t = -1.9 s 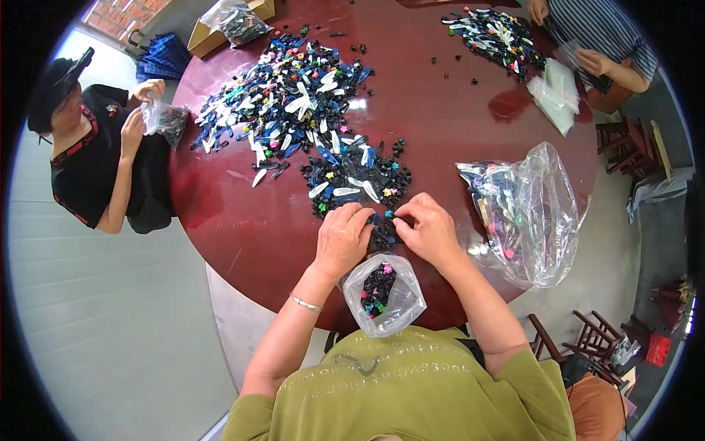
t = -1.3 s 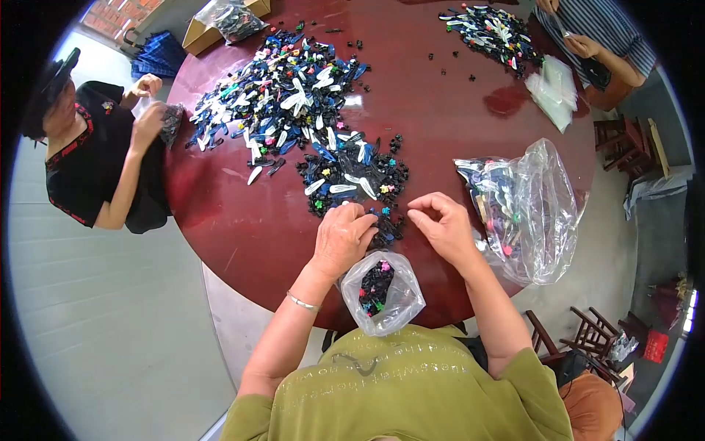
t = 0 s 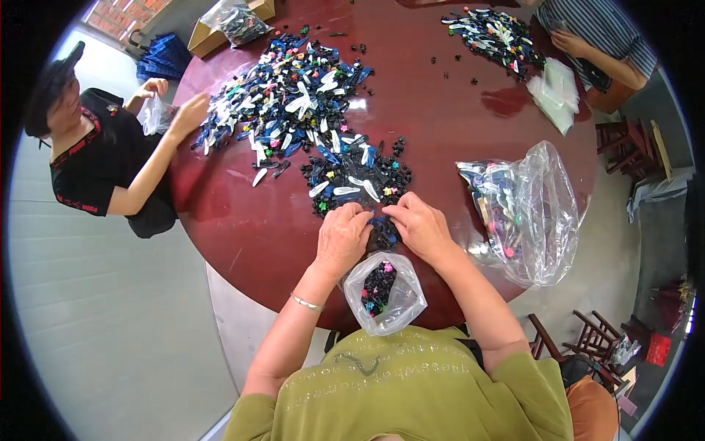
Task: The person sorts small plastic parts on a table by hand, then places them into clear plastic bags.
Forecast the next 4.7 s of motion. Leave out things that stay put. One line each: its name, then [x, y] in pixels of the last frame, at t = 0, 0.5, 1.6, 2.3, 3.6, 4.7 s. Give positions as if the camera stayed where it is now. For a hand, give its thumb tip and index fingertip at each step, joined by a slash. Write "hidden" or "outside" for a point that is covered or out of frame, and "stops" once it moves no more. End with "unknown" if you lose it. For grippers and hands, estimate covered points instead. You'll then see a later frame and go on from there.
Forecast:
teal flower hair clip: hidden [393, 242] [368, 298] stops
left hand: [369, 228]/[369, 216] [356, 217]/[352, 203] [373, 215]/[374, 204] [368, 216]/[370, 208] [375, 216]/[372, 202] [366, 216]/[365, 205]
right hand: [393, 219]/[389, 212] [391, 249]/[390, 238] [399, 213]/[401, 204] [394, 214]/[399, 208] [396, 204]/[401, 197] [386, 209]/[391, 200]

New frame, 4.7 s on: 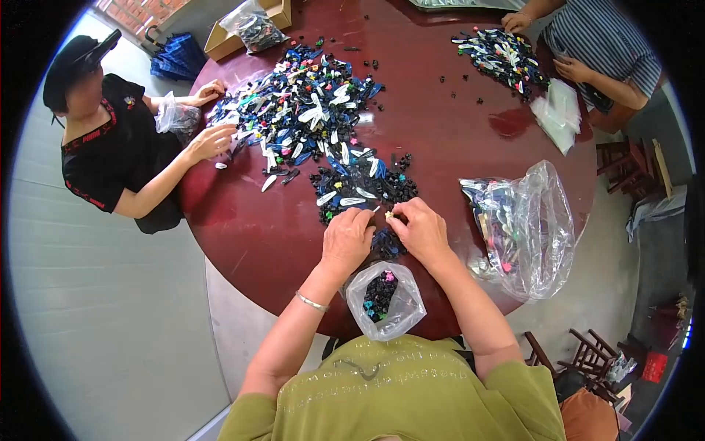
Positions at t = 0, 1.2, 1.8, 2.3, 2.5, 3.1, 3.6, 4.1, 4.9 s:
yellow flower hair clip: [389, 215] [390, 243] [371, 295] stops
pink flower hair clip: hidden [344, 241] [344, 241] [344, 241] [352, 235] [356, 216] stops
bunch of black, blue and white hair clips: [347, 198] [357, 220] [375, 227] [371, 230] [374, 221] [376, 210] stops
left hand: [371, 227]/[371, 216] [331, 204]/[314, 186] [354, 208]/[363, 196] [352, 262]/[330, 227] [364, 253]/[348, 218] [349, 248]/[333, 222] [356, 232]/[349, 209] [335, 243]/[323, 220] [349, 232]/[347, 211]
right hand: [390, 220]/[396, 213] [394, 248]/[396, 245] [398, 247]/[408, 230] [395, 254]/[404, 239] [382, 251]/[392, 240] [405, 241]/[406, 232] [396, 240]/[399, 234] [396, 239]/[400, 234] [401, 231]/[404, 225]

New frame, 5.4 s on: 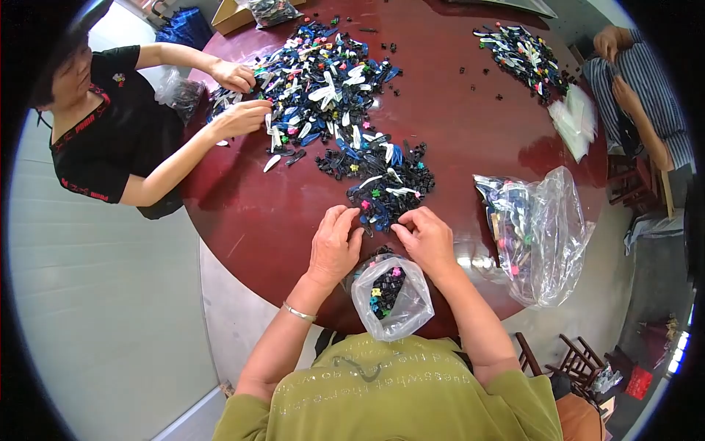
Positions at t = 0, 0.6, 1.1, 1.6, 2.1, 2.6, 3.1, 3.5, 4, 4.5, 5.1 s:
left hand: [358, 232]/[356, 211] [369, 228]/[368, 217] [355, 227]/[352, 212] [354, 220]/[349, 202] [357, 227]/[354, 211] [357, 224]/[358, 208] [367, 235]/[358, 209] [373, 228]/[354, 197] [368, 225]/[353, 196] [361, 233]/[353, 203] [353, 232]/[347, 206]
right hand: [397, 226]/[404, 222] [408, 233]/[410, 228] [393, 236]/[398, 232] [388, 224]/[389, 217] [381, 218]/[384, 212] [403, 231]/[405, 226] [400, 235]/[403, 225] [406, 227]/[410, 225] [398, 231]/[398, 222] [415, 229]/[418, 223] [369, 225]/[366, 216]

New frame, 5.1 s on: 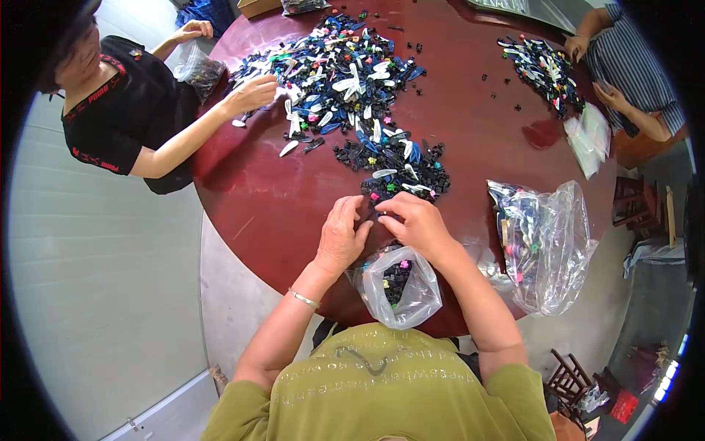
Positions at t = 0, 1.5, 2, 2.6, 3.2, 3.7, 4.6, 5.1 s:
pink flower hair clip: [374, 196] [374, 196] [374, 196] [374, 196] [374, 196] [374, 200] [377, 212] [373, 215]
small black claw clip: hidden hidden hidden [391, 224] [423, 239] hidden hidden hidden
left hand: [365, 225]/[362, 198] [362, 228]/[357, 200] [376, 229]/[374, 205] [380, 233]/[379, 221] [373, 220]/[367, 198] [373, 215]/[371, 195] [365, 209]/[368, 198] [367, 220]/[370, 209]
right hand: [383, 218]/[381, 209] [368, 206]/[372, 202] [429, 217]/[428, 208] [396, 230]/[401, 222] [422, 246]/[426, 235] [394, 222]/[395, 213] [414, 266]/[414, 251] [392, 236]/[394, 227]

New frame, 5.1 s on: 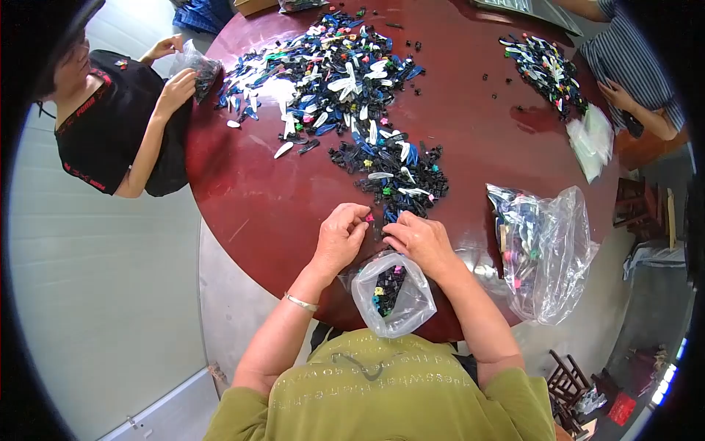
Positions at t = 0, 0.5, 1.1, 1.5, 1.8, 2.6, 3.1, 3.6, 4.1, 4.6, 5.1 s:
pink flower hair clip: [369, 218] [373, 216] [379, 214] [406, 213] [390, 290] stops
small black claw clip: [382, 234] [406, 266] hidden hidden hidden hidden hidden hidden hidden hidden hidden
small black claw clip: hidden hidden hidden hidden hidden hidden hidden hidden [375, 221] [393, 271] hidden
left hand: [363, 224]/[365, 213] [370, 222]/[375, 208] [372, 235]/[368, 216] [373, 226]/[369, 216] [363, 216]/[362, 203] [364, 204]/[364, 190] [374, 223]/[376, 206] [371, 226]/[374, 208] [367, 230]/[372, 208] [364, 227]/[369, 211] [365, 229]/[369, 215]
right hand: [388, 241]/[389, 232] [409, 274]/[410, 261] [381, 222]/[384, 215] [403, 221]/[406, 214] [397, 231]/[398, 221] [399, 217]/[399, 209] [414, 229]/[415, 221] [396, 229]/[399, 222] [381, 227]/[384, 216] [404, 266]/[401, 252] [388, 230]/[391, 220]

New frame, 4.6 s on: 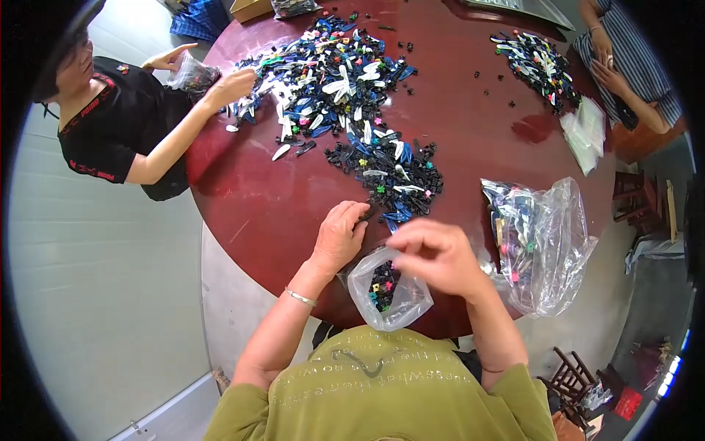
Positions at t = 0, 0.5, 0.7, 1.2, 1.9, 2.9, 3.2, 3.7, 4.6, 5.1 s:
left hand: [361, 225]/[365, 209] [362, 227]/[366, 213] [367, 222]/[372, 209] [372, 225]/[380, 218] [379, 224]/[379, 215] [381, 228]/[383, 220] [381, 227]/[383, 219] [375, 221]/[379, 214] [361, 208]/[358, 197] [365, 211]/[362, 202]
right hand: [399, 259]/[395, 245] [384, 227]/[387, 217] [404, 231]/[405, 221] [405, 226]/[406, 218] [391, 220]/[391, 213] [392, 243]/[400, 228] [392, 241]/[394, 219] [398, 235]/[399, 224] [397, 233]/[398, 219] [397, 219]/[399, 212]

